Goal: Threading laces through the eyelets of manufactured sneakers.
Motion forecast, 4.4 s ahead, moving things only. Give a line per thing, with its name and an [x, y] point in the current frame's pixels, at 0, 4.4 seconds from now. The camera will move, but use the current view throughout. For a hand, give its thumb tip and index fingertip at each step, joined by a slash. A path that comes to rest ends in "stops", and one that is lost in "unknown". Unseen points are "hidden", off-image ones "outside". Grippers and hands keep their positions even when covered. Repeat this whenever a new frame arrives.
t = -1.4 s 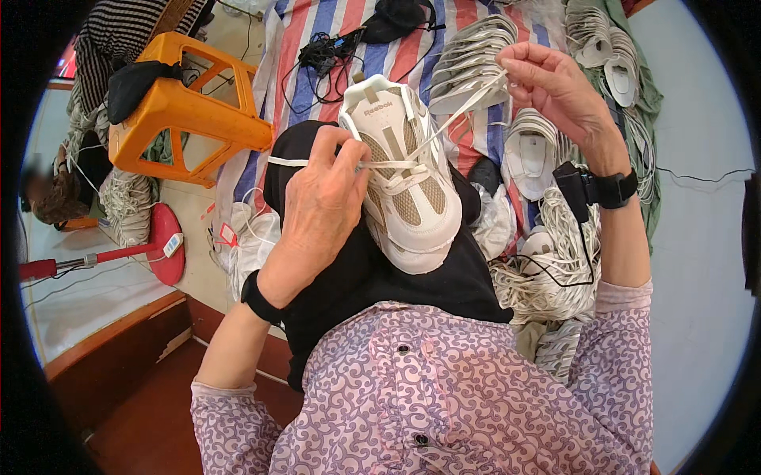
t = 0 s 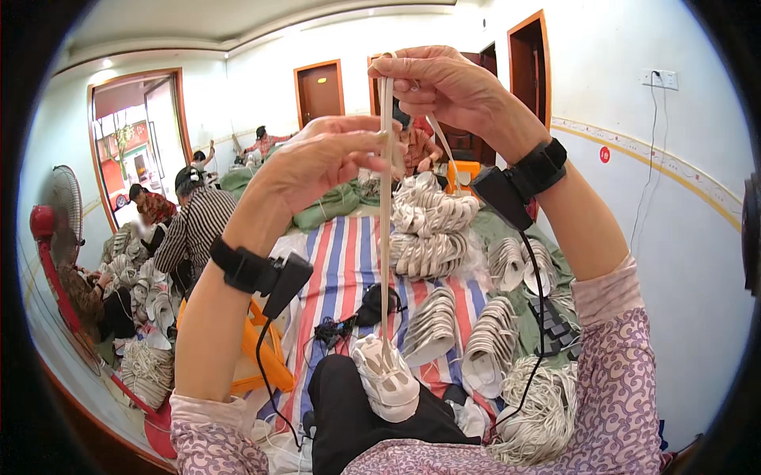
flat white shoelace: [385, 226] [394, 382]
left hand: [385, 135]/[392, 130] [248, 276]/[253, 277]
right hand: [382, 61]/[370, 73] [410, 293]/[406, 305]

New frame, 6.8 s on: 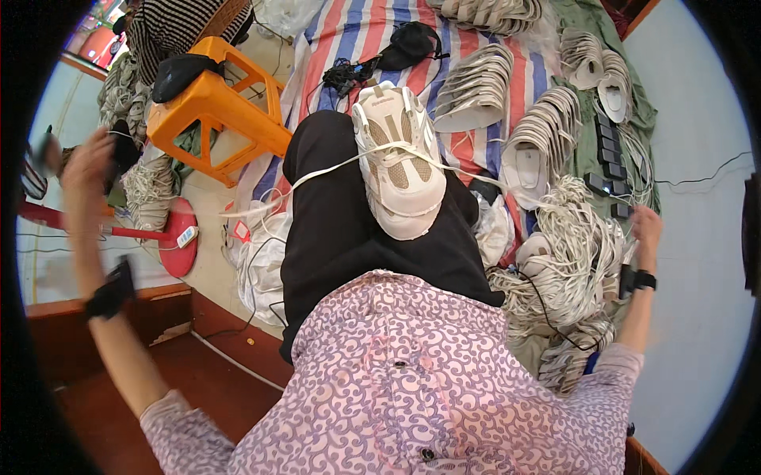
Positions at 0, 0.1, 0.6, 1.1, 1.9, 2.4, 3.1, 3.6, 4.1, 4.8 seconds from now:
flat white shoelace: [396, 148] [389, 148] [397, 157] [396, 158] [380, 170] [371, 180] [392, 158] [404, 171] [403, 175] [401, 154]
left hand: [96, 156]/[105, 139] [218, 110]/[232, 114] [366, 166]/[363, 194] [362, 162]/[366, 186] [365, 164]/[356, 181] [352, 174]/[354, 194] [346, 138]/[364, 135] [393, 142]/[398, 135] [397, 147]/[401, 142] [378, 136]/[379, 136]
right hand: [635, 203]/[630, 205] [582, 180]/[577, 182] [434, 141]/[424, 152] [427, 140]/[424, 151] [376, 150]/[371, 145] [371, 161]/[366, 159] [443, 76]/[443, 75] [428, 149]/[428, 149] [417, 154]/[417, 157] [438, 102]/[440, 105]

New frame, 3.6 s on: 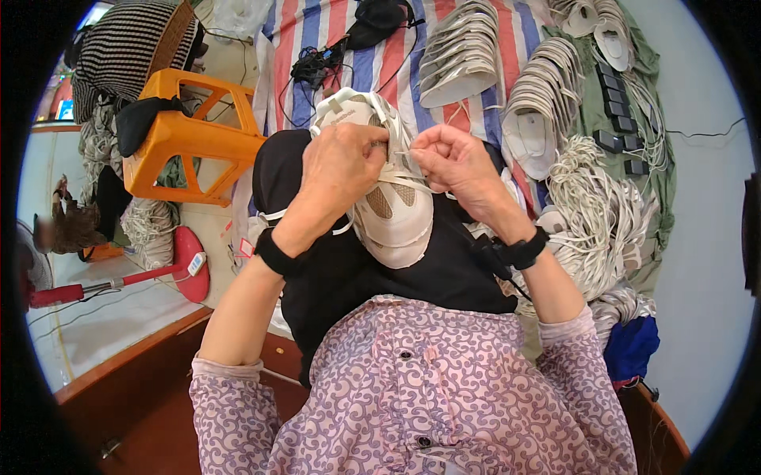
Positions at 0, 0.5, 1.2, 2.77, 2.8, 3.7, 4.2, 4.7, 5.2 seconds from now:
flat white shoelace: [396, 176] [396, 180] [388, 161] [378, 165] [376, 166] [378, 171] [379, 170] [386, 167] [371, 165]
left hand: [375, 151]/[381, 139] [380, 156]/[385, 149] [355, 151]/[358, 148] [182, 152]/[181, 153] [178, 163]/[177, 165] [194, 205]/[195, 205] [194, 207]/[195, 206] [102, 261]/[100, 260] unknown
right hand: [417, 153]/[418, 151] [406, 160]/[406, 161] [420, 95]/[423, 98] [424, 45]/[427, 43] [414, 65]/[416, 60] [381, 149]/[387, 149] [388, 166]/[405, 182] [387, 160]/[395, 152] [381, 151]/[380, 142]

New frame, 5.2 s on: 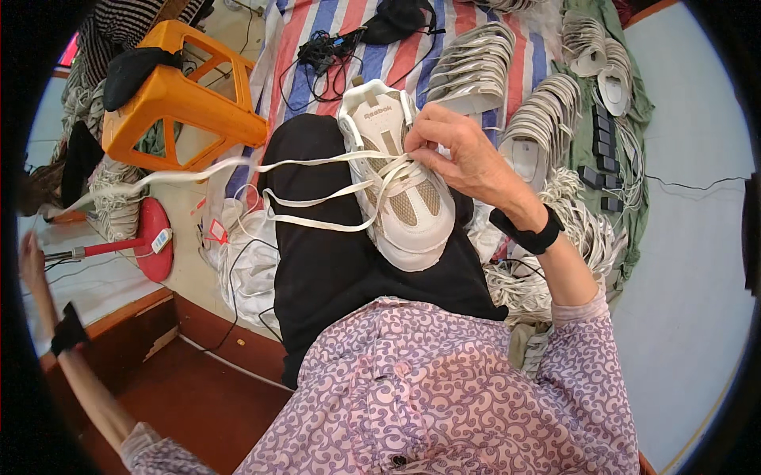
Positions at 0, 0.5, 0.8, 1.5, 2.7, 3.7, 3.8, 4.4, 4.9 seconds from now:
flat white shoelace: [392, 167] [391, 168] [393, 168] [396, 162] [392, 165] [393, 166] [394, 166] [392, 166] [397, 152]
right hand: [411, 157]/[413, 147] [416, 143]/[416, 146] [448, 98]/[442, 97] [595, 54]/[591, 42] [425, 143]/[417, 137] [412, 156]/[415, 150] [433, 132]/[434, 133] [458, 128]/[450, 130] [569, 125]/[562, 120]

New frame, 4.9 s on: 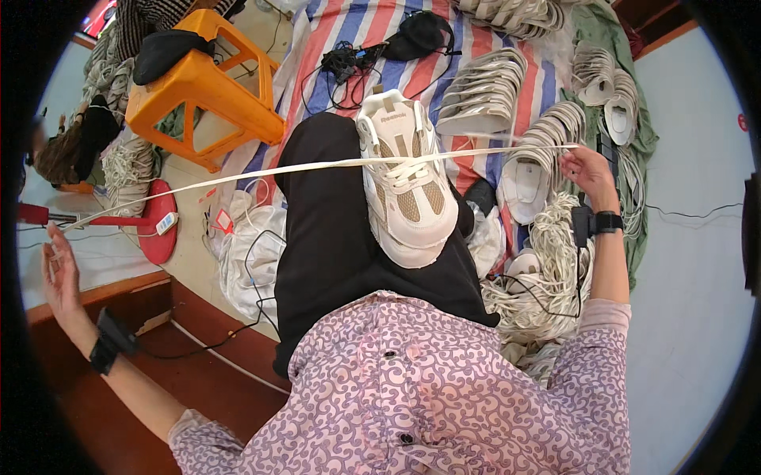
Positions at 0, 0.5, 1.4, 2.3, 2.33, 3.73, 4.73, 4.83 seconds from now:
flat white shoelace: [404, 164] [403, 155] [400, 173] [400, 173] [399, 173] [410, 174] [389, 170] [388, 170]
left hand: [50, 260]/[51, 232] [34, 219]/[34, 193] [366, 182]/[365, 189] [367, 166]/[357, 171] [367, 165]/[356, 170] [402, 145]/[409, 135] [235, 146]/[236, 144] [239, 149]/[241, 150]
right hand: [569, 147]/[563, 142] [661, 236]/[665, 223] [528, 187]/[523, 192] [432, 151]/[432, 149] [434, 153]/[433, 150] [425, 158]/[431, 160] [415, 185]/[416, 168] [416, 175]/[414, 165]

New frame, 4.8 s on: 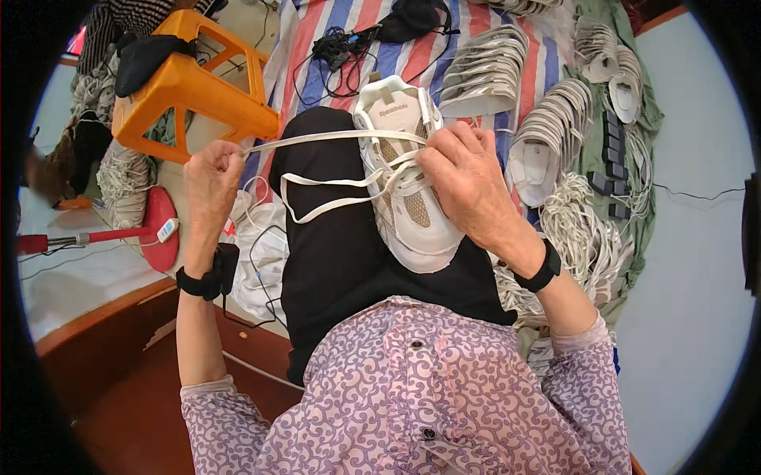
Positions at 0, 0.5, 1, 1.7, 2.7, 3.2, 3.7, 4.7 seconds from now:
flat white shoelace: [396, 165] [414, 158] [413, 154] [409, 156] stops
left hand: [234, 153]/[236, 153] [147, 184]/[147, 181] [81, 255]/[76, 255] [368, 186]/[372, 204] [363, 148]/[363, 136] [363, 141]/[359, 140] [368, 151]/[361, 157] [331, 154]/[325, 164]
right hand: [427, 171]/[425, 160] [437, 149]/[441, 148] [432, 145]/[431, 136] [427, 128]/[429, 132] [470, 139]/[460, 119] [457, 165]/[444, 142] [441, 152]/[443, 146] [452, 137]/[450, 129]

